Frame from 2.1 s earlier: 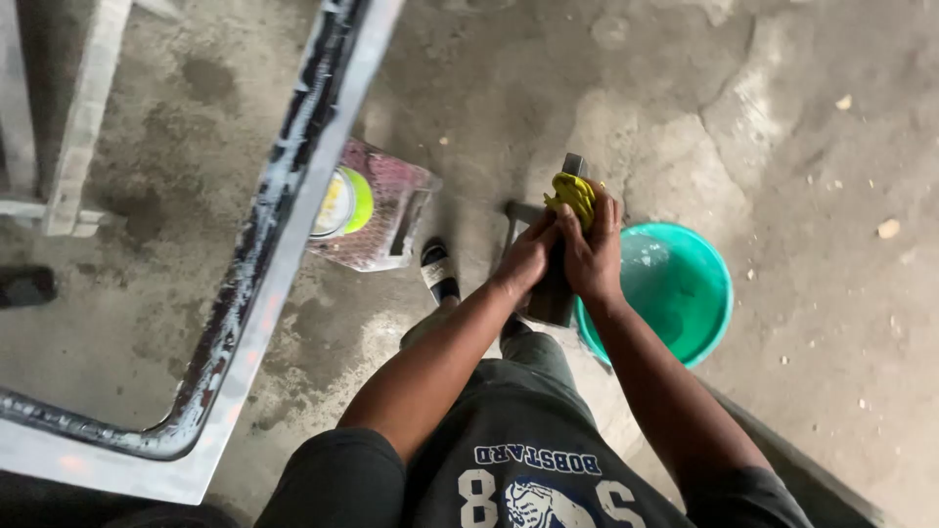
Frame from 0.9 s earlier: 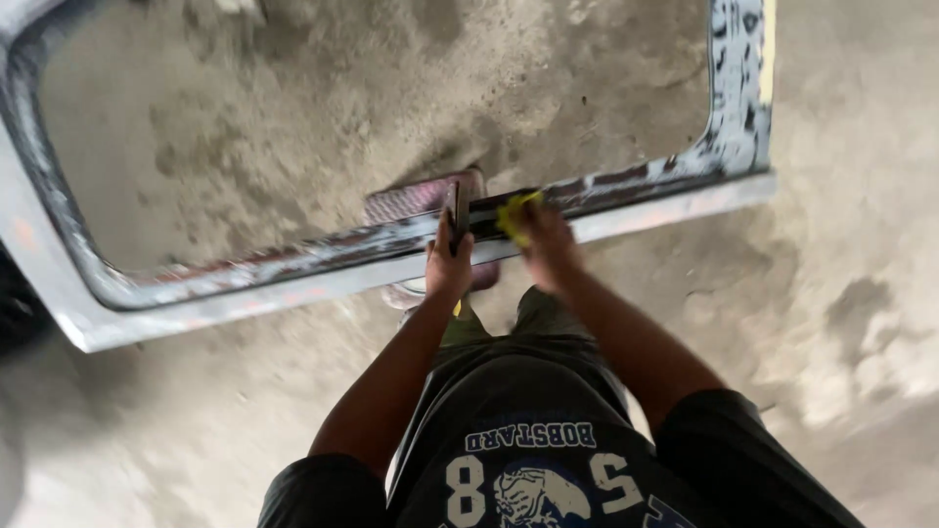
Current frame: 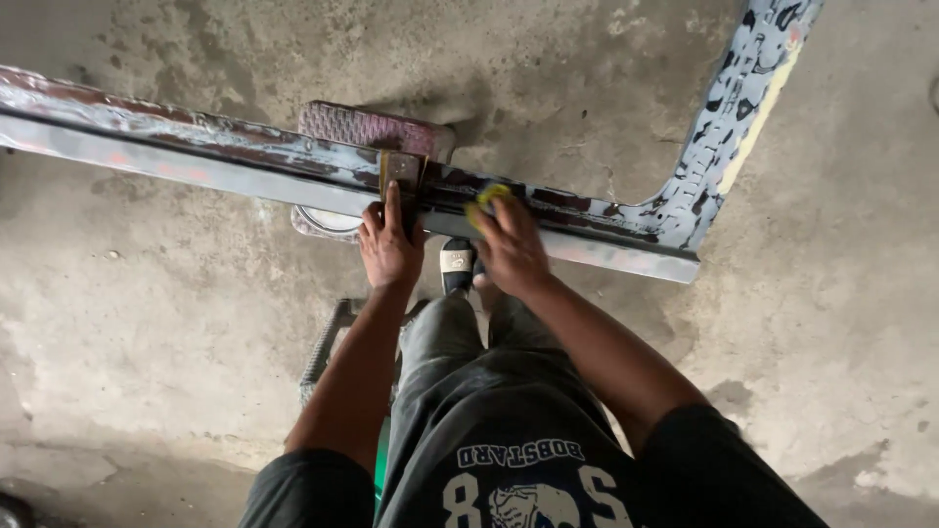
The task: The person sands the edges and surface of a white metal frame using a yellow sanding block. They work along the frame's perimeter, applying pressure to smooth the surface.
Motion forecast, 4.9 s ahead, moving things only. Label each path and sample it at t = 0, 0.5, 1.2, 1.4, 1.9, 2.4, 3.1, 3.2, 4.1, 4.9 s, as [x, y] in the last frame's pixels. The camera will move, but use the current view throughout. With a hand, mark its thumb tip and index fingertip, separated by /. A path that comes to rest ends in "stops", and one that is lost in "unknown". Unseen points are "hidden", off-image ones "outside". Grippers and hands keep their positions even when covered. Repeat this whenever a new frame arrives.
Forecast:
yellow and dark rag: [489, 204] [597, 232] [677, 202] [658, 212] [593, 255] [590, 253] [488, 215] [501, 216] stops
brown wooden sanding block: [402, 179] [448, 198] [597, 221] [598, 221] [587, 234] [586, 217] [558, 204] [558, 204] [475, 188] [504, 191]
yellow-backed sandpaper sheet: [384, 177] [429, 201] [601, 202] [598, 201] [599, 218] [574, 196] [546, 184] [549, 182] [482, 206] [498, 208]
left hand: [420, 225]/[390, 182] [481, 228]/[437, 203] [630, 239]/[573, 227] [624, 242]/[576, 223] [598, 242]/[562, 235] [609, 243]/[571, 259] [503, 217]/[458, 223] [518, 223]/[472, 225] stops
right hand: [485, 243]/[483, 203] [614, 254]/[590, 237] [681, 212]/[674, 190] [663, 224]/[654, 201] [626, 274]/[595, 236] [614, 240]/[589, 186] [590, 225]/[555, 199] [597, 226]/[560, 203] [516, 202]/[476, 184] [544, 210]/[506, 187]

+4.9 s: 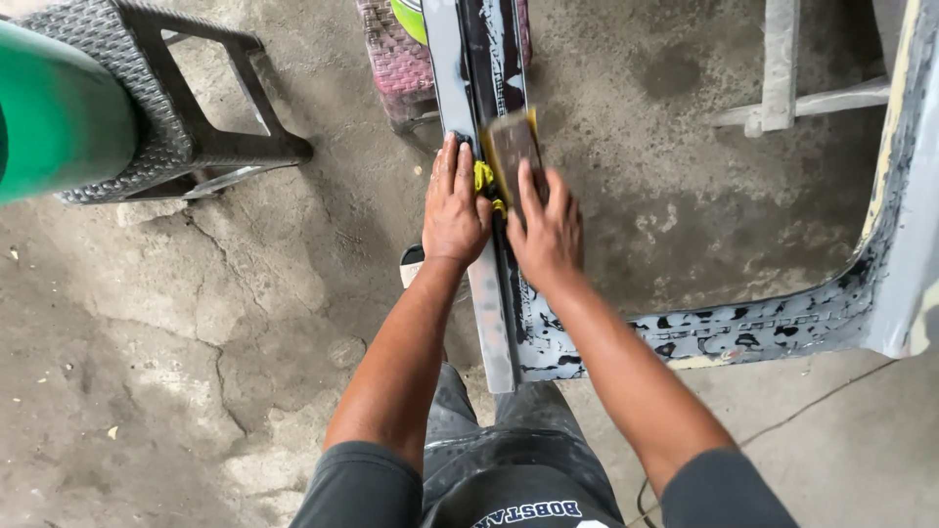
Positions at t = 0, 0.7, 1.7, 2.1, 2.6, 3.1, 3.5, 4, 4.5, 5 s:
yellow and dark rag: [484, 179] [486, 188] [497, 264] [504, 289] [553, 322] [561, 330] [550, 324] [525, 318] [538, 306] [666, 309]
brown wooden sanding block: [518, 161] [522, 199] [551, 306] [563, 349] [613, 356] [633, 365] [687, 391] [573, 344] [586, 339] [717, 328]
yellow-backed sandpaper sheet: [496, 164] [534, 171] [553, 269] [535, 334] [585, 324] [599, 338] [645, 358] [584, 303] [551, 395] [662, 381]
left hand: [480, 198]/[463, 145] [480, 207]/[467, 155] [494, 280]/[480, 236] [500, 307]/[484, 266] [545, 332]/[546, 300] [564, 351]/[556, 308] [544, 332]/[553, 301] [523, 332]/[532, 299] [556, 316]/[558, 298] [670, 323]/[667, 296]
right hand: [512, 217]/[525, 162] [511, 247]/[526, 194] [537, 331]/[548, 293] [550, 372]/[557, 336] [601, 380]/[613, 350] [617, 385]/[630, 361] [636, 385]/[698, 360] [549, 360]/[600, 320] [545, 351]/[596, 306] [676, 332]/[713, 299]

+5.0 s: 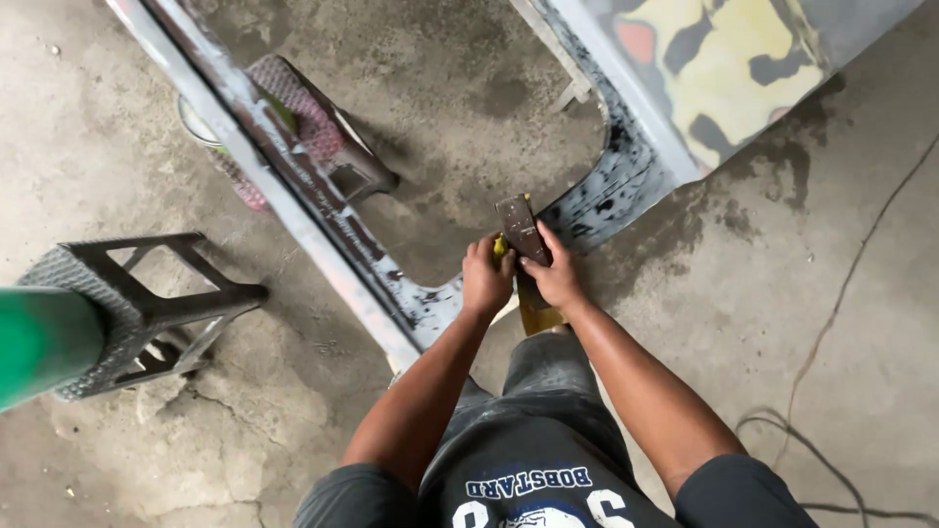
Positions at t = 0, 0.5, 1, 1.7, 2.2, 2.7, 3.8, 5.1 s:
yellow and dark rag: [500, 246] [534, 241] [527, 242] [626, 183] [547, 236] [469, 287] [473, 283] [492, 281]
brown wooden sanding block: [524, 235] [683, 127] [700, 77] [722, 40] stops
yellow-backed sandpaper sheet: [538, 305] [657, 167] [677, 132] [763, 38] [620, 179] [620, 177] [557, 232] [653, 176]
left hand: [509, 255]/[496, 237] [543, 257]/[529, 230] [549, 258]/[513, 236] [622, 204]/[620, 174] [553, 252]/[533, 226] [474, 305]/[450, 282] [483, 306]/[458, 283] [507, 300]/[474, 278]
right hand: [521, 260]/[535, 220] [671, 152]/[684, 119] [711, 68]/[705, 62] [793, 11]/[799, 5] [633, 164]/[627, 143] [586, 223]/[595, 172] [591, 252]/[553, 247] [668, 204]/[641, 183]

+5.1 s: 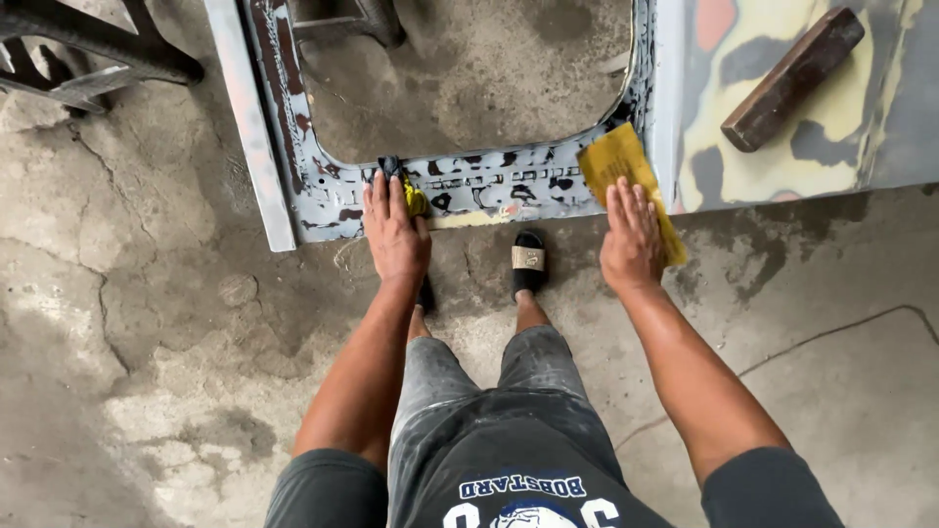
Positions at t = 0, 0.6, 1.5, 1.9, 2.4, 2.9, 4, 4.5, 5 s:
yellow-backed sandpaper sheet: [628, 183] [620, 182] [510, 189] [466, 202] [615, 180] [610, 171] [598, 170] [598, 173] [603, 165]
right hand: [622, 220]/[612, 183] [581, 231]/[609, 183] [512, 252]/[510, 199] [454, 274]/[454, 214] [513, 210]/[562, 160] [558, 249]/[601, 173] [567, 207]/[589, 172] [548, 221]/[561, 192] [584, 187]/[590, 171]

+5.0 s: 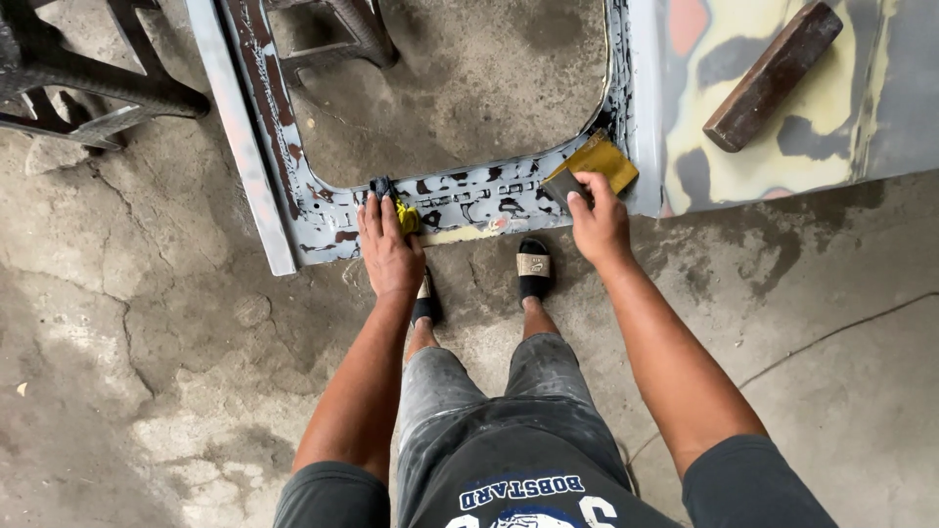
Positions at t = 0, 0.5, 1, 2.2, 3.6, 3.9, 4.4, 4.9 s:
yellow and dark rag: [403, 213] [404, 214] [404, 214] [535, 199] [450, 198] stops
yellow-backed sandpaper sheet: [590, 172] [590, 173] [589, 170] [594, 157] [599, 203] [483, 227] stops
left hand: [409, 238]/[384, 198] [409, 237]/[384, 198] [412, 236]/[388, 199] [520, 230]/[530, 192] [436, 224]/[435, 188] stops
right hand: [572, 194]/[577, 178] [571, 194]/[584, 176] [558, 204]/[570, 179] [595, 174]/[604, 155] [581, 218]/[572, 203] [493, 238]/[478, 229] [490, 238]/[485, 228] [492, 245]/[478, 236]

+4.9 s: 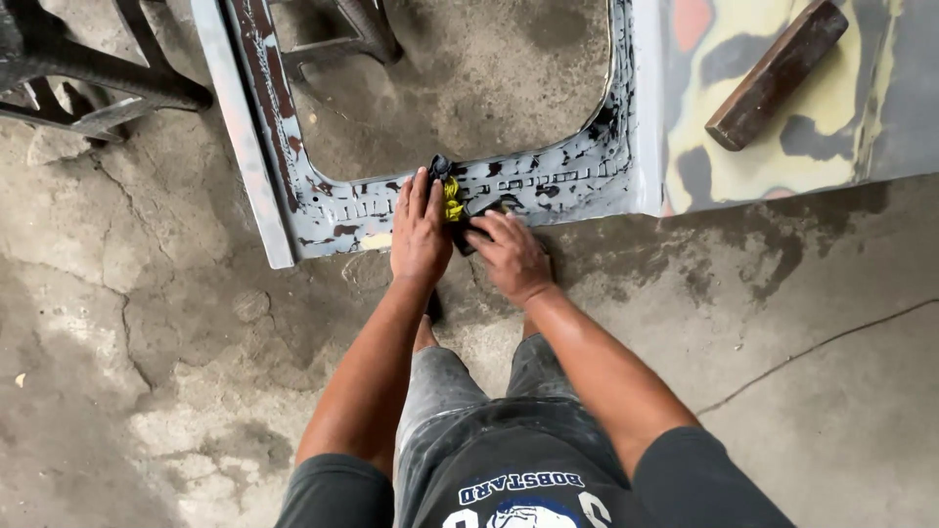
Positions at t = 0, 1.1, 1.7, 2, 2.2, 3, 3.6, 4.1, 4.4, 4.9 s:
yellow and dark rag: [449, 194] [450, 193] [450, 192] [449, 191] [453, 192] [484, 198] [373, 212] [367, 215] [369, 211] [468, 218]
yellow-backed sandpaper sheet: [481, 224] [528, 205] [596, 153] [490, 187] [602, 145] [569, 192] [483, 211] [573, 204] [450, 223] [498, 232]
left hand: [440, 218]/[436, 181] [438, 220]/[438, 180] [436, 216]/[436, 179] [437, 216]/[436, 180] [439, 216]/[438, 180] [488, 218]/[475, 180] [376, 239]/[377, 202] [374, 241]/[359, 209] [373, 242]/[359, 208] [464, 237]/[461, 203]
right hand: [492, 239]/[478, 230] [530, 225]/[520, 212] [578, 175]/[571, 162] [504, 196]/[492, 186] [578, 162]/[572, 151] [579, 204]/[569, 191] [481, 231]/[472, 217] [571, 221]/[563, 201] [464, 234]/[454, 226] [506, 247]/[499, 234]

